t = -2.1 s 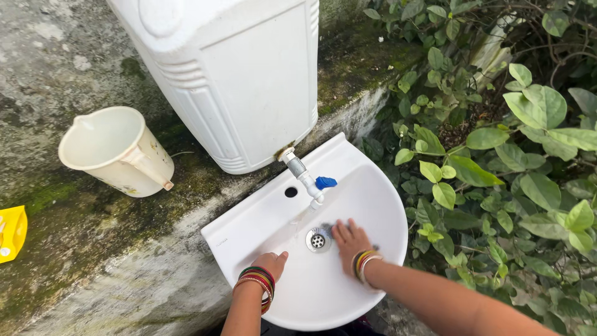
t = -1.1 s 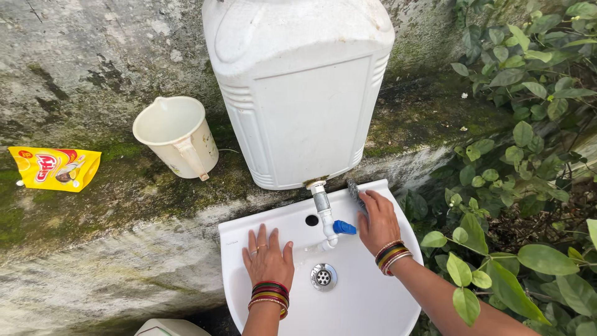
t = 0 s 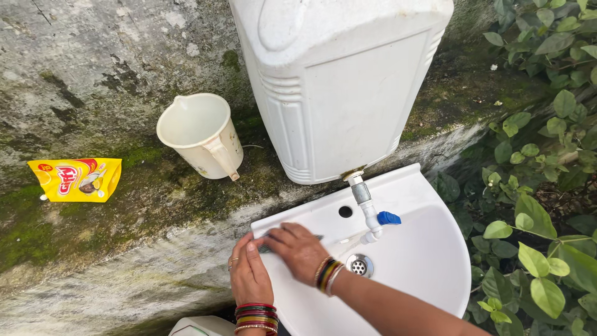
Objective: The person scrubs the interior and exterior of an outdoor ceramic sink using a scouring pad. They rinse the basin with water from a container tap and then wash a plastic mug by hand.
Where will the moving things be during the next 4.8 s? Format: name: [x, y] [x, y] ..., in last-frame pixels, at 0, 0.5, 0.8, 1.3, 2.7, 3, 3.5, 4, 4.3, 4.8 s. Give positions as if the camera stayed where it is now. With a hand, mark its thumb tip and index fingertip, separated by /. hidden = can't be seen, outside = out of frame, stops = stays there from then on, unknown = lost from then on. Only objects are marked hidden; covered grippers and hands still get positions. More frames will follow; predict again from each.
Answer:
grey steel scouring pad: [278, 244] [340, 207] [283, 247] [369, 217] [406, 197] [347, 210] [420, 181] [364, 199] [404, 182] [416, 192]
left hand: [250, 245]/[262, 242] [258, 240]/[271, 245] [262, 238]/[265, 244] [315, 257]/[288, 232] [279, 243]/[279, 234] [287, 243]/[288, 234] [320, 236]/[289, 227] [324, 244]/[294, 227] [325, 248]/[296, 229] [311, 264]/[297, 234]
right hand: [291, 249]/[275, 233] [340, 222]/[349, 203] [291, 264]/[276, 239] [356, 229]/[358, 206] [401, 216]/[406, 198] [337, 235]/[349, 210] [404, 201]/[407, 187] [375, 223]/[369, 201] [392, 207]/[394, 186] [405, 207]/[414, 190]

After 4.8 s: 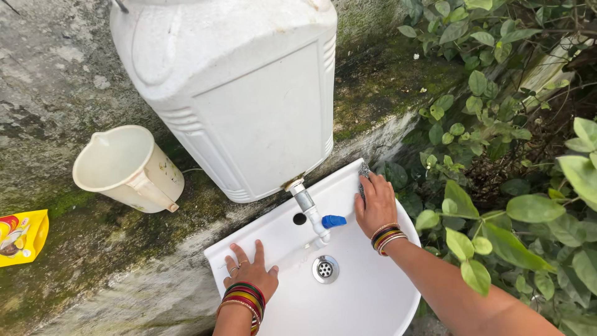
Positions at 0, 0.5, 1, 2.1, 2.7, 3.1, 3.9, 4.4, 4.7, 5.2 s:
grey steel scouring pad: [364, 180] [264, 241] [289, 214] [321, 252] [306, 252] [357, 219] [364, 215] [367, 213] [291, 283] [342, 260]
left hand: [274, 270]/[257, 242] [258, 258]/[242, 245] [243, 249]/[238, 243] [310, 236]/[311, 232] [312, 237]/[299, 237] [324, 242]/[320, 222] [292, 216]/[309, 216] [291, 218]/[308, 218] stops
right hand: [356, 197]/[361, 178] [276, 267]/[270, 245] [283, 241]/[284, 220] [331, 231]/[316, 232] [317, 237]/[306, 240] [346, 225]/[350, 223] [309, 235]/[329, 225] [372, 241]/[368, 216] [310, 317]/[299, 281] [361, 287]/[336, 260]

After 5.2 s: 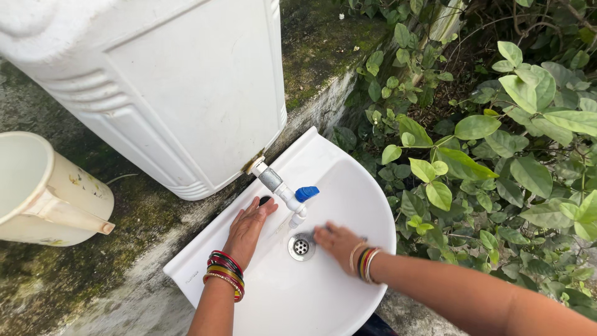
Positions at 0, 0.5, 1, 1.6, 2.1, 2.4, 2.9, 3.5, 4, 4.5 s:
grey steel scouring pad: [319, 233] [317, 244] [342, 231] [364, 211] [324, 151] [338, 209] [296, 301] [297, 270] [357, 227] [297, 247]
left hand: [262, 206]/[275, 204] [266, 207]/[278, 205] [264, 206]/[277, 205] [265, 209]/[275, 206] [260, 212]/[274, 212] [262, 214]/[275, 213] [271, 266]/[275, 255] [273, 268]/[262, 276] [269, 273]/[260, 291] [275, 254]/[267, 255]
right hand: [343, 254]/[313, 235] [348, 253]/[317, 239] [365, 249]/[340, 228] [384, 239]/[371, 213] [343, 170]/[338, 141] [361, 219]/[346, 200] [258, 315]/[251, 284] [292, 304]/[296, 269] [374, 265]/[361, 245] [295, 241]/[285, 240]

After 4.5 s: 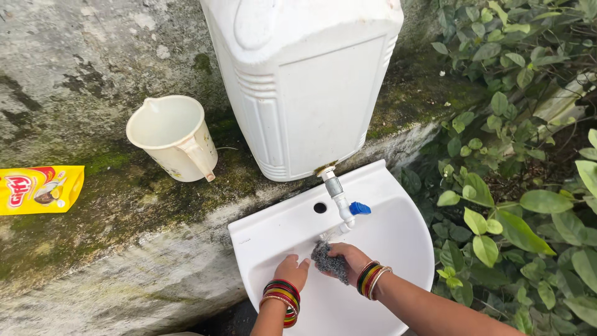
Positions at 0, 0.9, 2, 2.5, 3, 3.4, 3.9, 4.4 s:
grey steel scouring pad: [329, 261] [314, 260] [310, 311] [302, 276] [372, 239] [345, 282] [327, 260] [344, 248]
left hand: [307, 260]/[298, 258] [311, 263]/[306, 263] [290, 274]/[283, 271] [287, 277]/[284, 273] [298, 281]/[295, 278] [299, 285]/[295, 282] [312, 253]/[307, 259] [331, 238]/[322, 238]
right hand: [330, 255]/[321, 250] [337, 235]/[337, 240] [325, 311]/[312, 296] [310, 287]/[306, 272] [385, 247]/[369, 241] [356, 298]/[341, 284] [317, 245]/[318, 252] [323, 224]/[323, 242]

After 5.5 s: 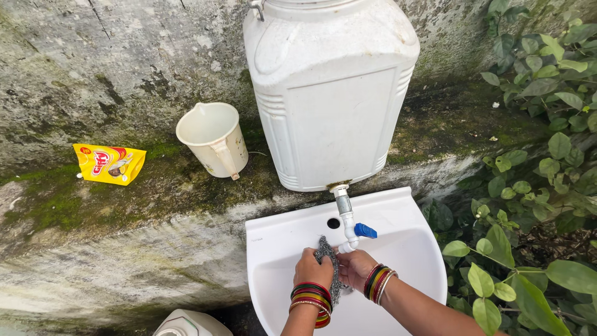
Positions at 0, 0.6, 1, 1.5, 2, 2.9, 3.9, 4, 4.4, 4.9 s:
grey steel scouring pad: [329, 264] [321, 261] [323, 268] [307, 244] [305, 248] [340, 225] [380, 213] [385, 207] [368, 213] [354, 217]
left hand: [325, 256]/[316, 255] [315, 250]/[307, 250] [311, 252]/[306, 250] [296, 251]/[289, 232] [296, 277]/[283, 236] [326, 261]/[300, 228] [334, 281]/[325, 226] [336, 286]/[321, 228] stops
right hand: [339, 253]/[331, 253] [333, 237]/[333, 250] [335, 237]/[328, 248] [301, 247]/[314, 236] [310, 258]/[309, 229] [341, 242]/[342, 213] [378, 228]/[382, 208] [377, 224]/[386, 202] [368, 231]/[367, 214] [365, 243]/[358, 219]

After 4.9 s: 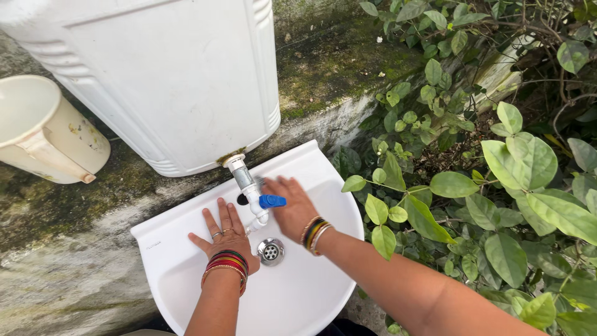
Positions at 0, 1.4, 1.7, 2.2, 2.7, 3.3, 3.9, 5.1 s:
grey steel scouring pad: [261, 184] [280, 173] [261, 185] [229, 207] [213, 213] [200, 216] [204, 213] [234, 202]
left hand: [253, 263]/[226, 206] [251, 264]/[227, 207] [245, 263]/[223, 204] [225, 273]/[216, 210] [206, 255]/[205, 211] [195, 260]/[201, 218] stops
right hand: [278, 208]/[267, 186] [277, 198]/[276, 176] [268, 213]/[259, 189] [246, 231]/[233, 209] [220, 238]/[212, 214] [208, 241]/[200, 218] [218, 234]/[209, 214] [239, 225]/[234, 204]

